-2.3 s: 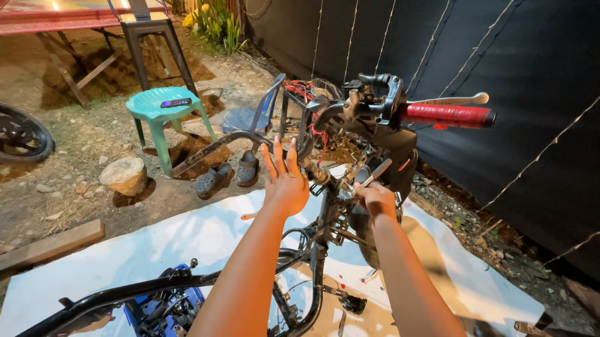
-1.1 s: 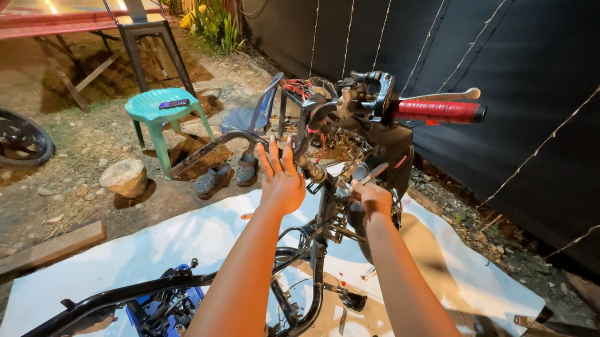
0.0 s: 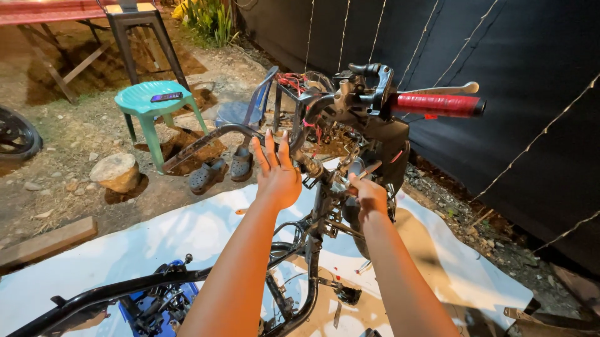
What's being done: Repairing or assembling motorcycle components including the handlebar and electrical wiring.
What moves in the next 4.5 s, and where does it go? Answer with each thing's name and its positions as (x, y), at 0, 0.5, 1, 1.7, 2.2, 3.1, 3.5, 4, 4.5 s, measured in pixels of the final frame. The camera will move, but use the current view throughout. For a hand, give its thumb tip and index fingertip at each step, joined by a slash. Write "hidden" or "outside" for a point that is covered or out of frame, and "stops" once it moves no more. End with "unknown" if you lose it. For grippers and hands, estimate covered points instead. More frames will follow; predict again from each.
metal ratchet wrench: (366, 172) (363, 164) (361, 165) (364, 167) (364, 169) (362, 170) (368, 172) (353, 191) (364, 169)

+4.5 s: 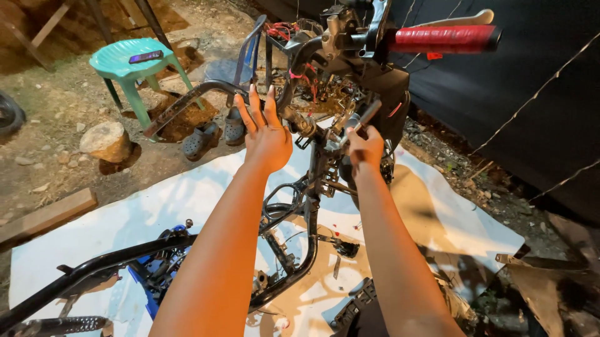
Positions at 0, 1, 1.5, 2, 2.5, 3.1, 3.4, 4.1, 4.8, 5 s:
metal ratchet wrench: (362, 122) (363, 126) (359, 126) (361, 139) (392, 157) (502, 303) outside (443, 312) (451, 302) (484, 313)
left hand: (286, 128)/(268, 90) (282, 129)/(264, 90) (279, 130)/(263, 90) (280, 129)/(263, 91) (281, 131)/(261, 91) (271, 124)/(248, 92) (277, 129)/(254, 99) (431, 324)/(433, 317) (431, 311)/(428, 305) (407, 302)/(404, 304)
right hand: (348, 128)/(350, 129) (353, 131)/(346, 132) (355, 131)/(349, 130) (362, 131)/(355, 142) (398, 144)/(398, 148) (499, 304)/(495, 294) outside (441, 331)/(433, 313) (453, 325)/(444, 305) (474, 325)/(477, 311)

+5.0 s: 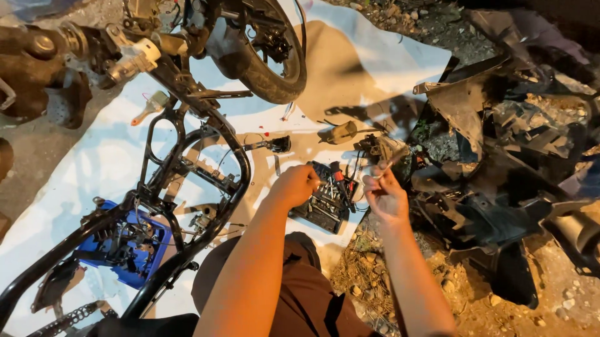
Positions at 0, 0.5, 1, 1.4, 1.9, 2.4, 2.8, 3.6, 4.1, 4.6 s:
metal ratchet wrench: (387, 164) (347, 172) (341, 181) hidden hidden hidden hidden hidden hidden hidden
bunch of red-and-black hand tools: (343, 184) (343, 184) (343, 184) (343, 184) (349, 186) (355, 163) (368, 169) (363, 167) stops
left hand: (318, 185)/(317, 187) (332, 184)/(319, 190) (318, 184)/(306, 181) (308, 172)/(297, 169) (303, 172)/(292, 169) (304, 176)/(292, 172) (305, 175)/(293, 171) (303, 178)/(292, 175) (306, 177)/(294, 174) (291, 171)/(282, 169)
right hand: (379, 179)/(382, 164) (336, 184)/(335, 185) (333, 185)/(333, 193) (351, 208)/(352, 210) (347, 213)/(358, 213) (361, 187)/(365, 189) (374, 195)/(384, 195) (343, 210)/(347, 223) (341, 213)/(343, 217) (340, 206)/(344, 211)

